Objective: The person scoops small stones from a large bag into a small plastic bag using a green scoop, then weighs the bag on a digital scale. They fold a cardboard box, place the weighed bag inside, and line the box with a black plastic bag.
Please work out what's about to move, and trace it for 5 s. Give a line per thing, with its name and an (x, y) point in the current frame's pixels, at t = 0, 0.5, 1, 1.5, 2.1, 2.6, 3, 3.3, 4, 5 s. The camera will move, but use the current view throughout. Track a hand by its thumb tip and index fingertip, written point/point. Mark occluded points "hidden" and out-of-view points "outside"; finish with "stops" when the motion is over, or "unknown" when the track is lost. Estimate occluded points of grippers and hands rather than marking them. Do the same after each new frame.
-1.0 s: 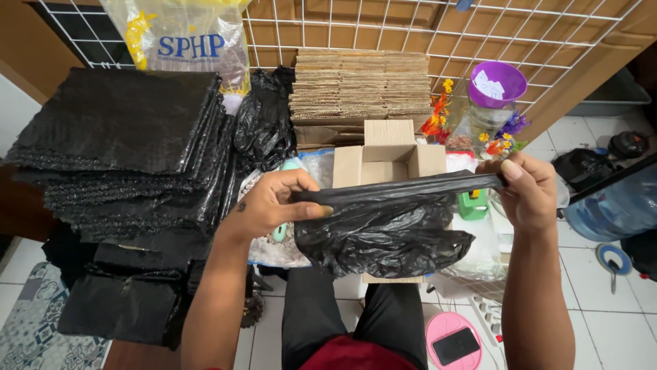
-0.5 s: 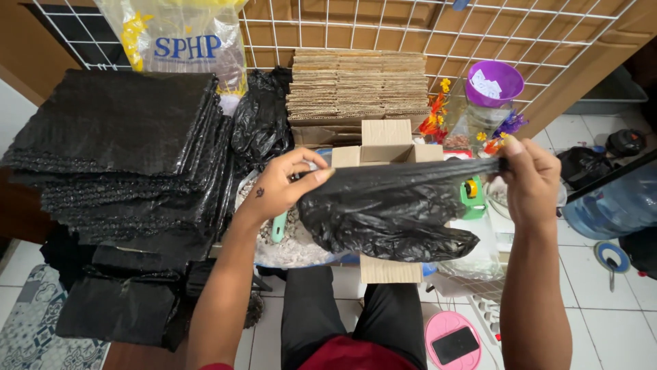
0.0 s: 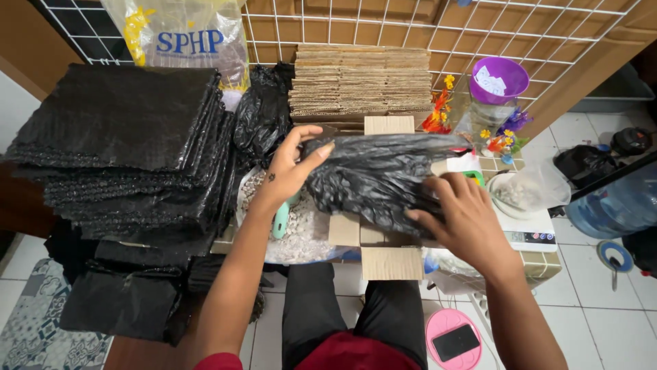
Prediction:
black plastic bag: (378, 180) (389, 175) (389, 174) (393, 175) (391, 169) (388, 160) (387, 160) (377, 165) (399, 200) (396, 208)
left hand: (328, 149)/(319, 128) (336, 201)/(335, 185) (338, 190)/(334, 186) (345, 195)/(341, 173) (316, 170)/(323, 163) (311, 171)/(310, 161) (307, 173)/(316, 160) (299, 169)/(315, 156) (328, 218)/(336, 187) (346, 159)/(345, 160)
right hand: (415, 217)/(427, 184) (431, 200)/(436, 195) (437, 196)/(436, 194) (446, 190)/(443, 192) (447, 200)/(456, 192) (469, 197)/(478, 187) (479, 194)/(484, 190) (472, 236)/(463, 216) (424, 167)/(437, 166) (417, 189)/(414, 170)

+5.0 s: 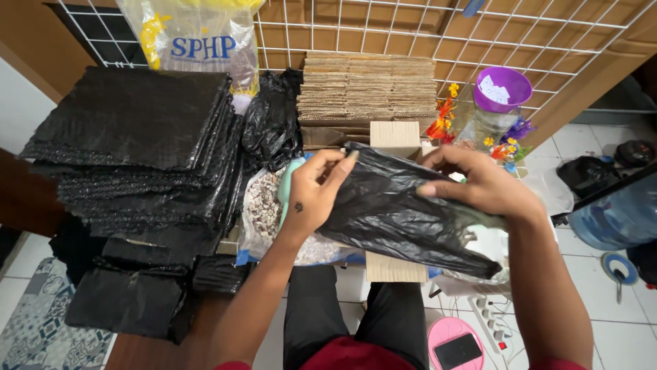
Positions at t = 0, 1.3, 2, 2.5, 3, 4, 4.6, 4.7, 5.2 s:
black plastic bag: (400, 209) (398, 204) (396, 199) (403, 197) (403, 197) (392, 200) (393, 199) (393, 201) (438, 196)
left hand: (353, 160)/(351, 161) (337, 160)/(331, 170) (326, 152)/(317, 146) (340, 169)/(326, 163) (332, 188)/(336, 180) (372, 200)/(361, 169) (347, 187)/(332, 169) (344, 189)/(338, 174) (384, 193)/(375, 176)
right hand: (422, 191)/(419, 172) (470, 166)/(474, 174) (482, 145)/(493, 162) (494, 131)/(496, 143) (499, 127)/(500, 149) (425, 183)/(424, 158) (435, 187)/(453, 168) (434, 193)/(446, 175) (509, 172)/(508, 163)

